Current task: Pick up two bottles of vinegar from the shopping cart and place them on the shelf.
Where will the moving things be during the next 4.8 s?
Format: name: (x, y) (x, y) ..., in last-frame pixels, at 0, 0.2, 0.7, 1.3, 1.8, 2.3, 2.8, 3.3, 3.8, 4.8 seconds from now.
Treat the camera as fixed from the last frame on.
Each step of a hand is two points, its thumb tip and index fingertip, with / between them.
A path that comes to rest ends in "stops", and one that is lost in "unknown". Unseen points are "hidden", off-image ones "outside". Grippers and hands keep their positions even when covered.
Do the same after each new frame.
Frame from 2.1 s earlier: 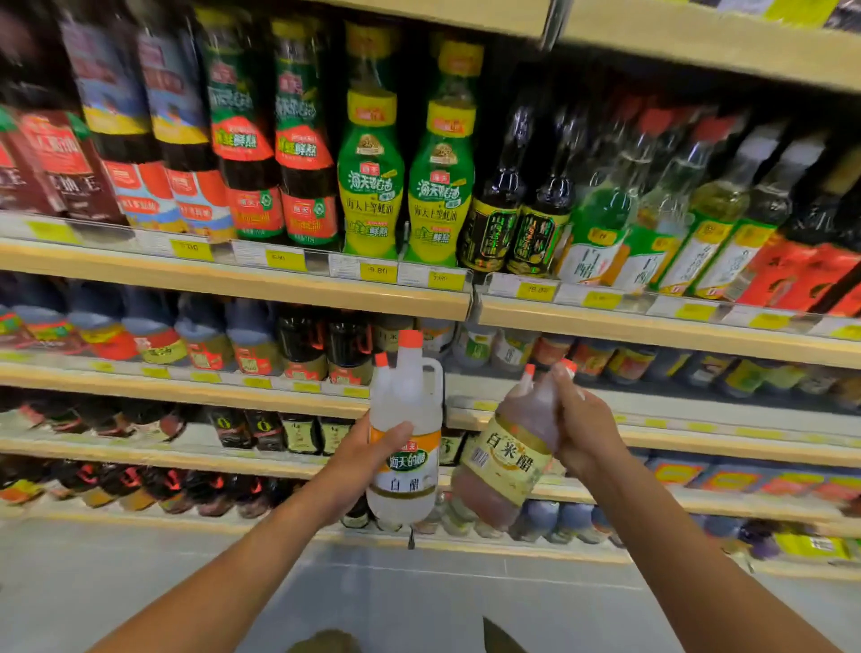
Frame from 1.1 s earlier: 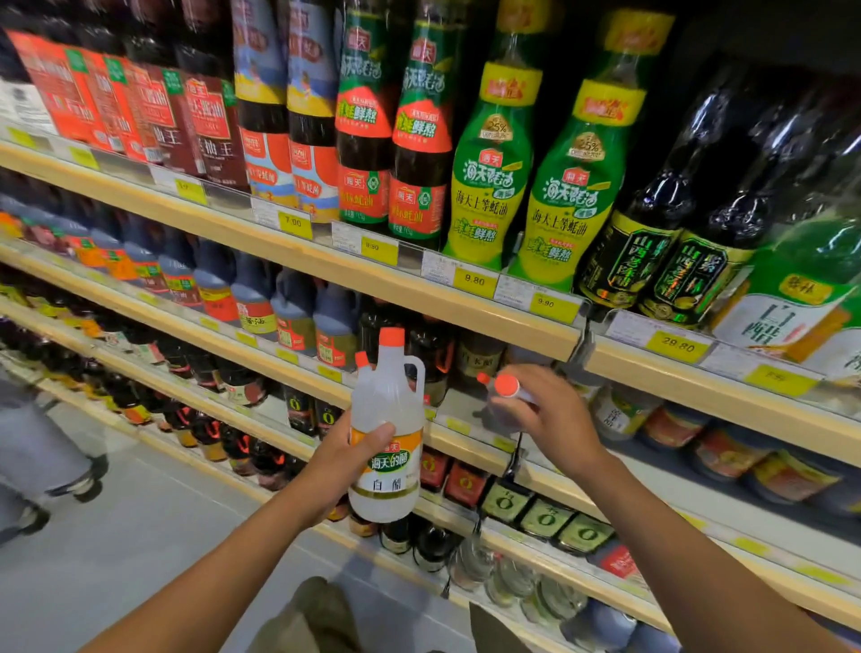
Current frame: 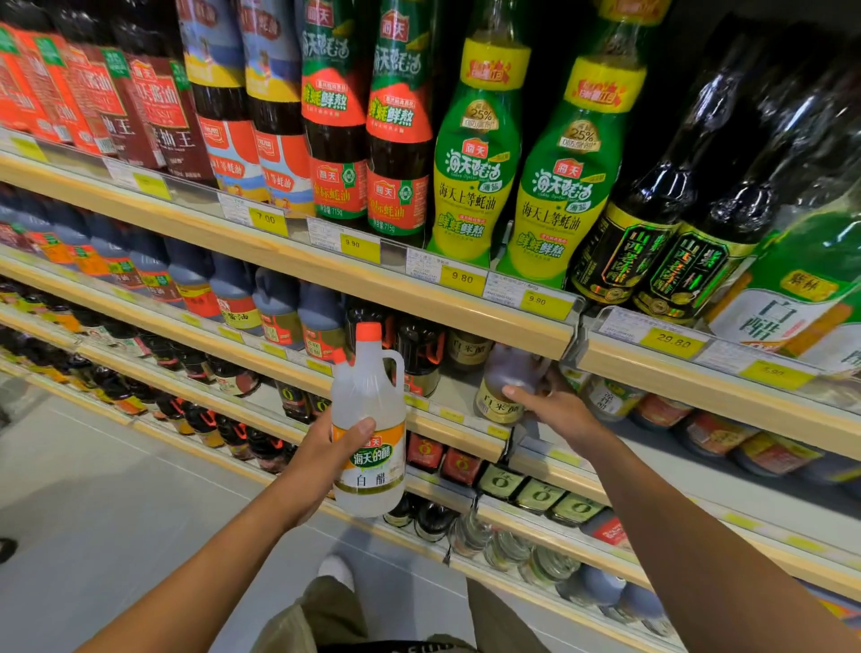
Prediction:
rice vinegar jug with cream label: (507, 385) (507, 384) (463, 369) stops
white vinegar jug with orange label: (369, 428) (369, 416) (347, 406) (402, 416) (468, 457) (530, 406) (537, 382) (534, 384) (524, 382) (473, 404)
left hand: (380, 422)/(380, 399) (382, 415)/(382, 394) (362, 408)/(359, 388) (406, 412)/(409, 398) (476, 445)/(476, 434) (489, 397)/(474, 370) (469, 404)/(460, 355) (458, 410)/(456, 354) (462, 415)/(458, 355) (113, 463)/(74, 393)
right hand: (506, 386)/(527, 380) (505, 385)/(521, 383) (457, 369)/(481, 360) (478, 412)/(485, 401) (463, 470)/(457, 444) (519, 402)/(520, 396) (520, 375)/(535, 385) (520, 406)/(538, 391) (512, 411)/(533, 370) (241, 421)/(264, 352)

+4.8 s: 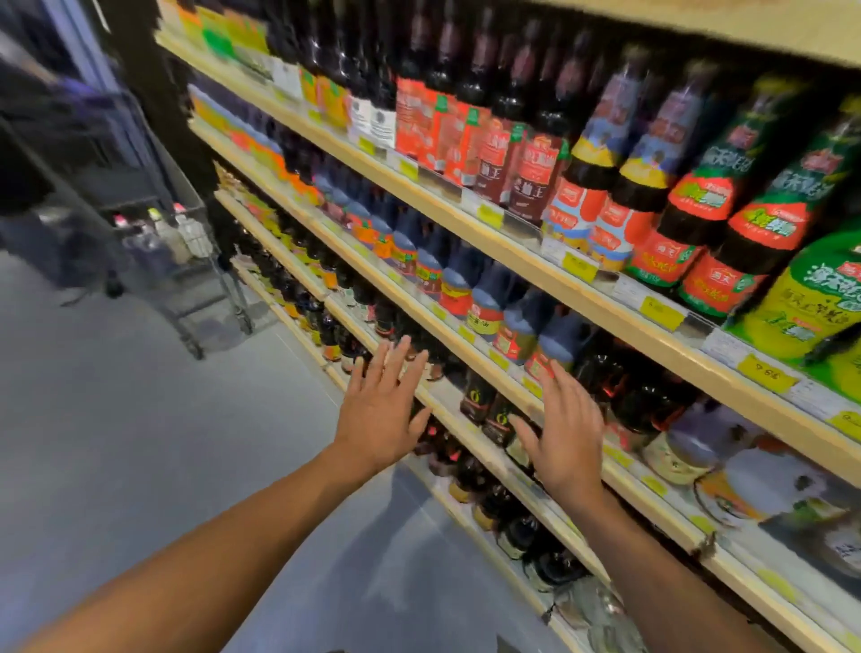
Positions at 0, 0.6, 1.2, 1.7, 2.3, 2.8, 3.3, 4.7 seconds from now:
red-capped vinegar jug with green label: (192, 234) (192, 234) (192, 234) (192, 234) (192, 234) (192, 234) (188, 234) (88, 121)
left hand: (427, 408)/(420, 350) (201, 330)/(176, 284) (138, 226)/(101, 198) (87, 178)/(54, 154) (100, 154)/(85, 140) (114, 170)/(103, 162) (111, 178)/(102, 172) (54, 66)/(74, 93)
right hand: (512, 413)/(544, 367) (278, 301)/(297, 262) (193, 202)/(202, 176) (136, 159)/(142, 141) (147, 162)/(159, 159) (174, 208)/(184, 213) (168, 204)/(175, 207) (49, 56)/(49, 66)

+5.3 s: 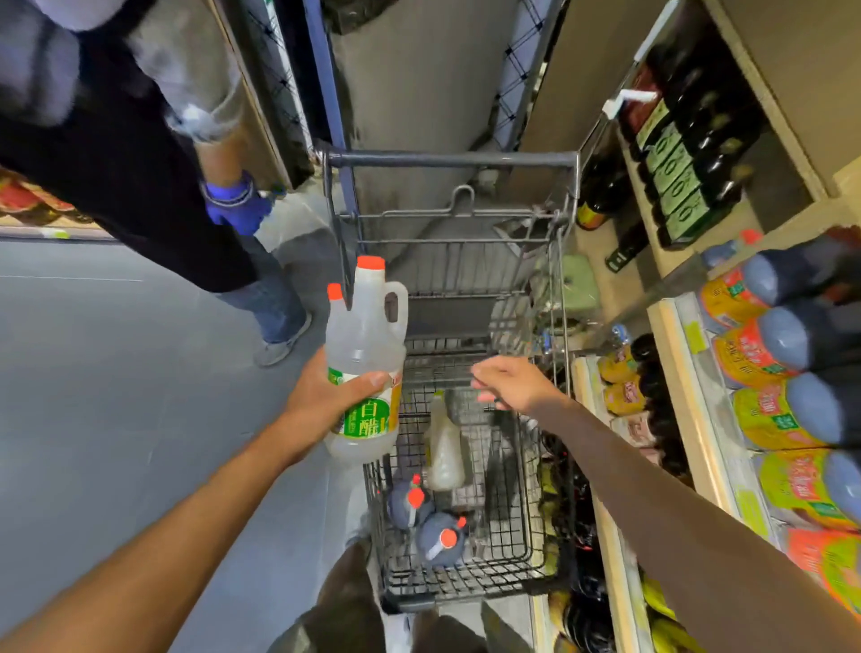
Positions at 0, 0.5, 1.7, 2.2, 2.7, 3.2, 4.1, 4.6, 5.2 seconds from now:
red-capped vinegar jug with green label: (363, 373) (371, 319) (416, 308) (408, 300) (429, 283) (530, 339) outside outside hidden
yellow-capped vinegar jug: (445, 448) (445, 448) (424, 438) (467, 397) (518, 337) (678, 420) outside outside hidden
left hand: (390, 381)/(378, 353) (383, 314)/(377, 295) (422, 315)/(414, 278) (420, 302)/(412, 271) (438, 260)/(446, 246) (575, 339)/(572, 324) outside unknown
right hand: (476, 372)/(472, 378) (443, 442)/(440, 444) (404, 427)/(413, 431) (466, 375)/(473, 387) (568, 279)/(566, 315) outside/(842, 434) unknown

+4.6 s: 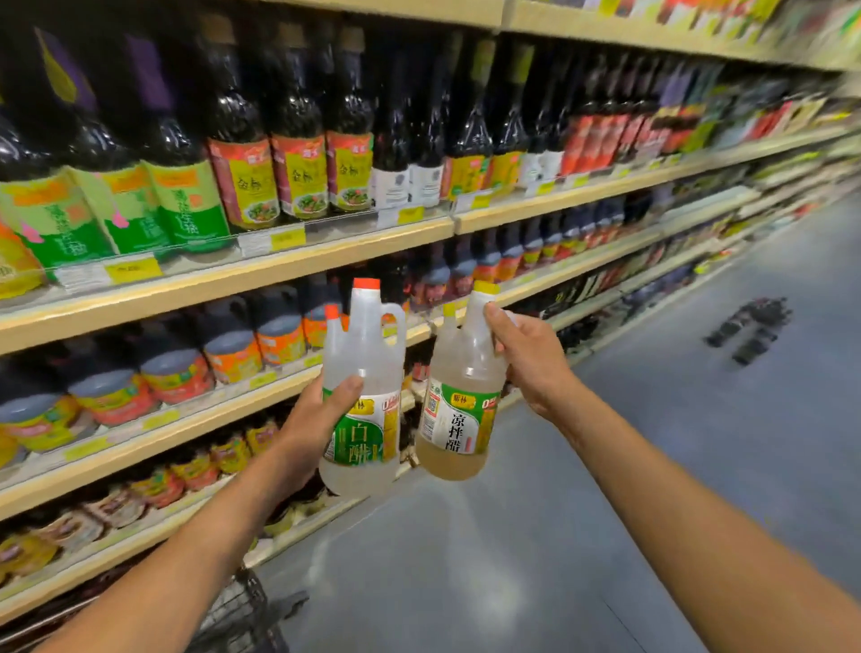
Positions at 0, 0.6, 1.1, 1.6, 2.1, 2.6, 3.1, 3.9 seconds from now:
red-capped vinegar jug with green label: (362, 400) (612, 358) (737, 335) (777, 287) (846, 266) (846, 241) (847, 216) (780, 186)
yellow-capped vinegar jug: (460, 393) (707, 372) (833, 362) outside outside outside outside (814, 187)
left hand: (368, 375)/(370, 363) (648, 341)/(609, 345) (773, 321)/(731, 327) (808, 272)/(777, 289) outside/(844, 266) outside/(840, 235) outside/(839, 215) (797, 171)/(762, 185)
right hand: (487, 303)/(505, 345) (734, 309)/(751, 343) outside outside outside outside outside (821, 163)/(822, 177)

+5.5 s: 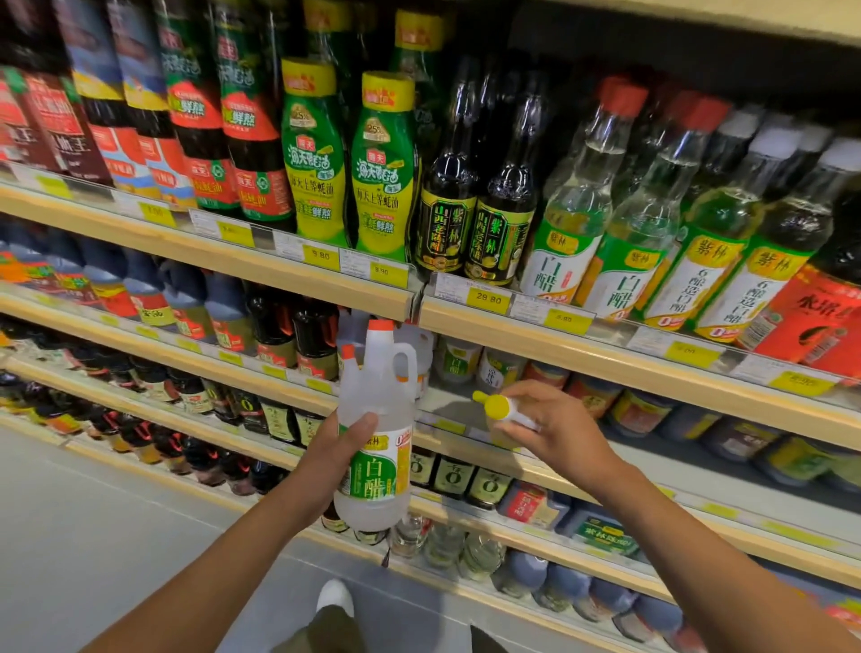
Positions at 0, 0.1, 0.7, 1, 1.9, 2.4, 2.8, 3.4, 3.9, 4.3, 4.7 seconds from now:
red-capped vinegar jug with green label: (374, 435) (369, 431) (372, 429) (392, 431) (471, 420) (471, 378) (467, 377) (452, 376) stops
yellow-capped vinegar jug: (506, 417) (504, 411) (533, 403) (529, 402) (536, 397) (536, 397) (536, 397) (536, 397) (531, 398) (530, 398) (524, 395)
left hand: (383, 415)/(385, 399) (376, 415)/(376, 397) (378, 416)/(376, 404) (405, 427)/(398, 409) (473, 458)/(459, 386) (427, 403)/(422, 366) (392, 411)/(406, 361) (390, 414)/(403, 362) (432, 390)/(431, 347) (460, 361)/(422, 373) (468, 353)/(450, 329)
right hand: (494, 425)/(501, 418) (493, 417)/(497, 403) (578, 392)/(568, 391) (575, 398)/(577, 404) (447, 458)/(456, 416) (451, 406)/(476, 390) (448, 398)/(468, 413) (442, 409)/(458, 395) (529, 410)/(554, 423) (520, 403)/(535, 410) (515, 416)/(528, 398)

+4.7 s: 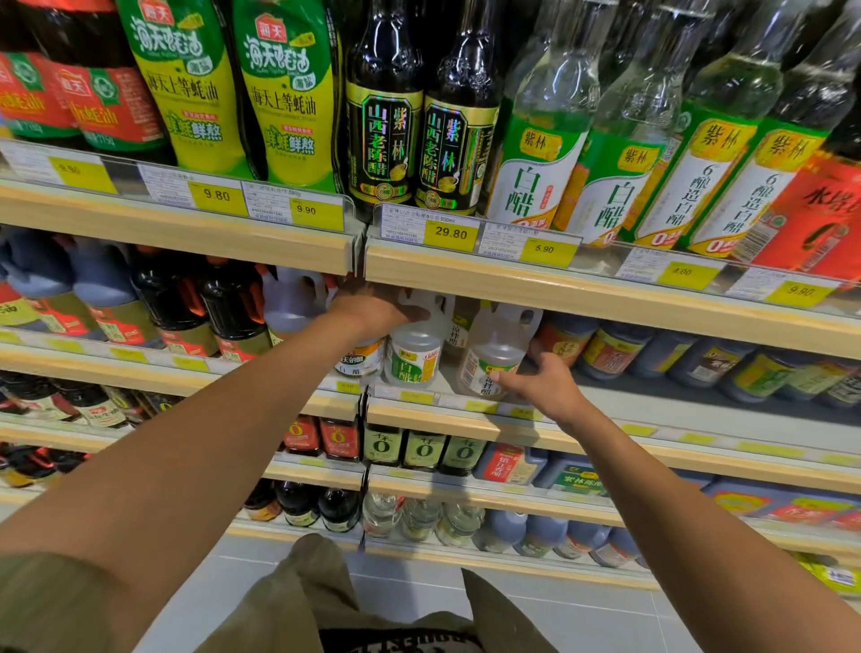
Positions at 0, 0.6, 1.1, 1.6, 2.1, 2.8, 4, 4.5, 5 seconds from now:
yellow-capped vinegar jug: (495, 350) (485, 348) (473, 350) (479, 340) (479, 340) hidden hidden hidden hidden
left hand: (429, 309)/(403, 285) (437, 304)/(403, 286) (413, 346)/(391, 331) (326, 431)/(310, 342) outside outside outside outside outside
right hand: (490, 374)/(501, 352) (478, 375)/(488, 352) (469, 390)/(487, 357) (426, 430)/(445, 338) (18, 477)/outside outside outside outside outside

